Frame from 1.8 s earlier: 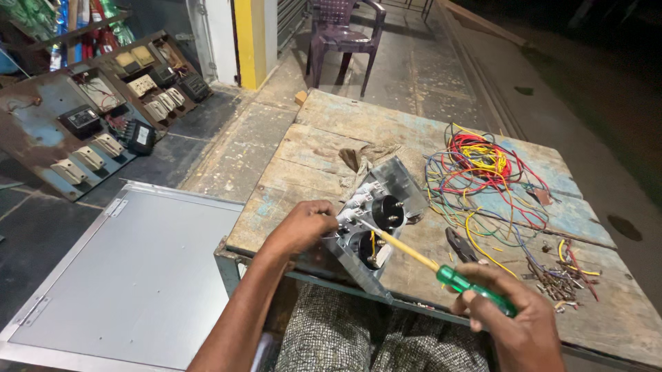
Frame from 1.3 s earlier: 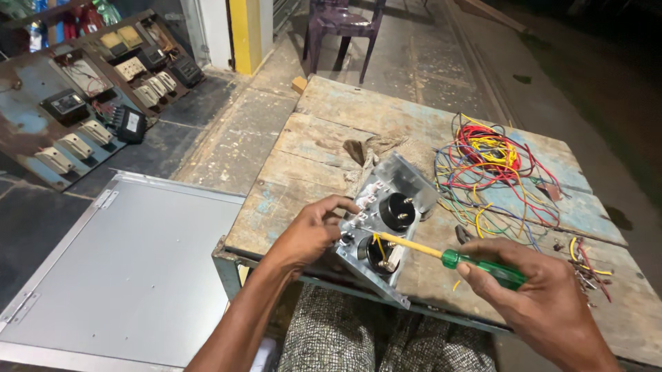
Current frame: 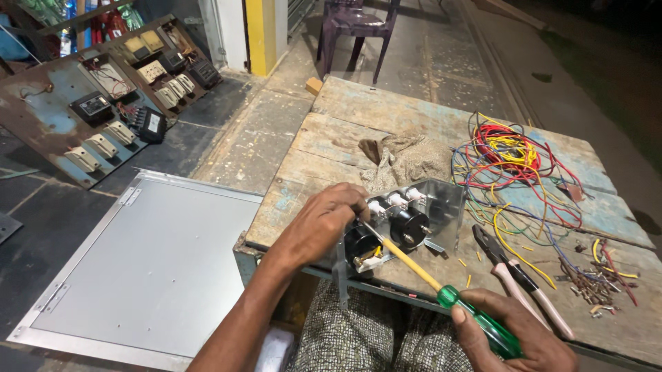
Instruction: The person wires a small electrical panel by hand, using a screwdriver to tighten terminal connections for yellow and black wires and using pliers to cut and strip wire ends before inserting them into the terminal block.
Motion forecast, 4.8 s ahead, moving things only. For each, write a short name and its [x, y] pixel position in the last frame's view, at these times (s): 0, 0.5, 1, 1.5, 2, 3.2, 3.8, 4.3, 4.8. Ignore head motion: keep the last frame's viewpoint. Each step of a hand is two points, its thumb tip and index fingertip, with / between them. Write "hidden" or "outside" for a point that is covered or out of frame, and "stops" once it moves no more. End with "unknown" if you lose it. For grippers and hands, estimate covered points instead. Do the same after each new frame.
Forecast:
green-handled screwdriver with yellow shaft: [443, 292] [445, 295] [446, 297] [447, 298] [449, 304] [449, 321] [452, 323] stops
small metal panel with two black meters: [396, 227] [398, 228] [398, 230] [400, 231] [401, 232] [410, 228] stops
short yellow wire: [378, 251] [379, 252] [381, 254] [381, 255] [385, 259] [399, 285] stops
left hand: [349, 217]/[362, 225] [352, 216]/[362, 226] [352, 217]/[362, 226] [353, 218]/[363, 227] [347, 216]/[366, 191] [352, 229]/[369, 201] stops
right hand: [461, 311]/[468, 294] [463, 312]/[470, 296] [464, 314]/[473, 297] [467, 316]/[474, 300] [469, 325]/[474, 305] [466, 346]/[478, 326] [468, 351]/[483, 325] [465, 350]/[484, 326] [476, 346]/[485, 324]

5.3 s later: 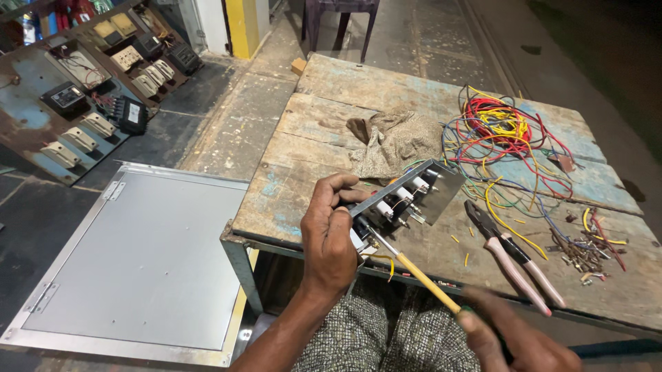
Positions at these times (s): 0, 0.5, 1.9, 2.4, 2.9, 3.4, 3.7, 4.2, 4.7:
green-handled screwdriver with yellow shaft: [447, 300] [450, 300] [450, 233] [461, 236] [460, 218] stops
small metal panel with two black meters: [400, 206] [401, 206] [371, 202] [366, 198] [373, 207] [378, 206] stops
short yellow wire: [392, 265] [392, 265] [368, 221] [352, 209] [362, 223] [348, 217] [349, 217] [352, 213] [348, 220]
left hand: [341, 213]/[357, 182] [341, 212]/[357, 181] [310, 185]/[328, 172] [299, 189]/[317, 174] [328, 204]/[333, 187] [334, 210]/[345, 205] [336, 205]/[346, 206] [348, 219]/[347, 227] [343, 217]/[343, 218]
right hand: [464, 317]/[473, 293] [455, 321]/[484, 286] [459, 248]/[468, 237] [475, 252]/[486, 249] [458, 229]/[467, 213] [361, 212]/[354, 207] [361, 216]/[356, 212] [362, 215]/[356, 220] [352, 234]/[354, 234]

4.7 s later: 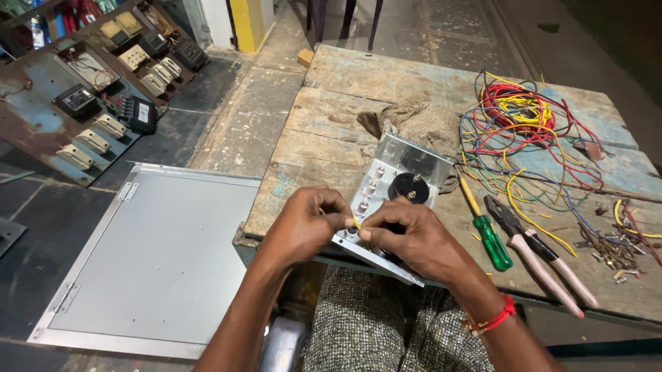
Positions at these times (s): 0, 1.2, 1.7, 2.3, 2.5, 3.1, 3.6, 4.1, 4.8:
short yellow wire: [357, 223] [359, 234] [357, 237] stops
left hand: [352, 220]/[351, 220] [337, 219]/[341, 229] [333, 222]/[342, 233] stops

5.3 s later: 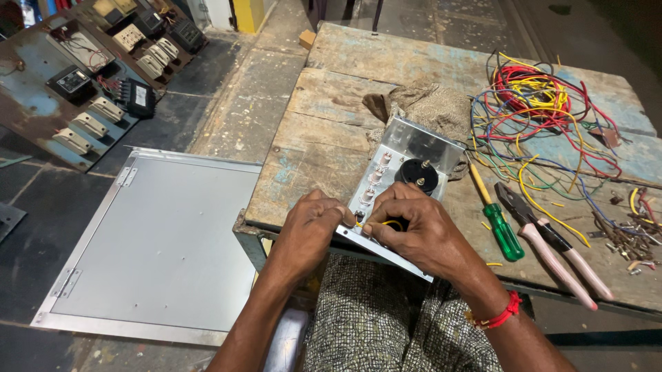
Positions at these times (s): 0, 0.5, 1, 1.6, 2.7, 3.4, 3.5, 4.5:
small metal panel with two black meters: [399, 194] [401, 196] [413, 202] [414, 203] [421, 211] stops
short yellow wire: [362, 225] [364, 226] [380, 237] [380, 239] [396, 249] [399, 251] stops
left hand: [338, 210]/[348, 224] [337, 210]/[352, 227] [353, 232]/[368, 241] [354, 231]/[367, 242] [359, 261]/[377, 241] [368, 267]/[388, 259] stops
right hand: [369, 234]/[376, 230] [371, 232]/[377, 231] [387, 245]/[390, 242] [386, 245]/[389, 243] [405, 254]/[407, 251] [409, 257]/[412, 256] [410, 256]/[412, 255] [408, 262]/[414, 258]

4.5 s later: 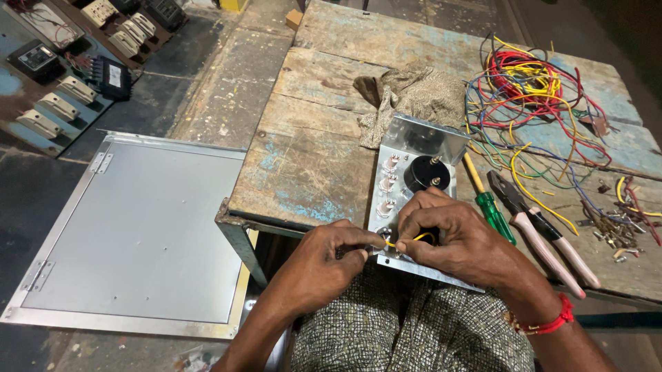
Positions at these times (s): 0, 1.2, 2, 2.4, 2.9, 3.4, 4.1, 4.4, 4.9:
small metal panel with two black meters: [418, 199] [420, 199] [420, 200] [425, 203] [433, 207] [442, 207] stops
short yellow wire: [393, 245] [393, 244] [396, 243] [403, 244] [415, 250] [427, 253] stops
left hand: [362, 259]/[380, 249] [362, 261]/[381, 250] [358, 263]/[375, 253] [366, 267]/[381, 220] [392, 277]/[406, 225] [405, 285]/[418, 229] [408, 283]/[418, 236] stops
right hand: [402, 253]/[408, 248] [399, 256]/[398, 246] [395, 253]/[405, 245] [405, 254]/[412, 248] [420, 262]/[426, 253] [431, 265]/[444, 259] [429, 268]/[440, 261] stops

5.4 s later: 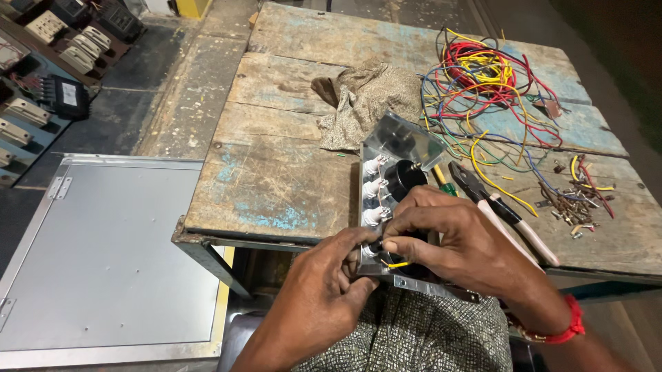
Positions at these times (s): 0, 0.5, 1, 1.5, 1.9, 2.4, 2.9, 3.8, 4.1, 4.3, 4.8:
small metal panel with two black meters: [401, 203] [403, 203] [402, 203] [394, 201] [395, 201] [393, 199] [397, 195] [397, 199] [398, 200] [420, 202] [449, 187]
short yellow wire: [398, 265] [402, 268] [401, 267] [388, 255] [383, 252] [378, 240] [393, 201] [365, 216] [381, 219] [383, 230] [377, 231]
left hand: [367, 287]/[377, 232] [369, 287]/[375, 237] [370, 287]/[373, 238] [360, 275]/[366, 238] [354, 275]/[364, 237] [347, 275]/[358, 234] [348, 243]/[348, 217] [344, 243]/[345, 216] [348, 250]/[345, 214] [355, 263]/[345, 206] [335, 258]/[325, 188]
right hand: [390, 249]/[389, 237] [389, 252]/[387, 235] [389, 250]/[387, 237] [400, 265]/[395, 243] [394, 263]/[397, 249] [390, 248]/[397, 241] [405, 210]/[405, 215] [376, 223]/[379, 223] [391, 228]/[392, 223] [396, 240]/[397, 233] [388, 232]/[391, 223]

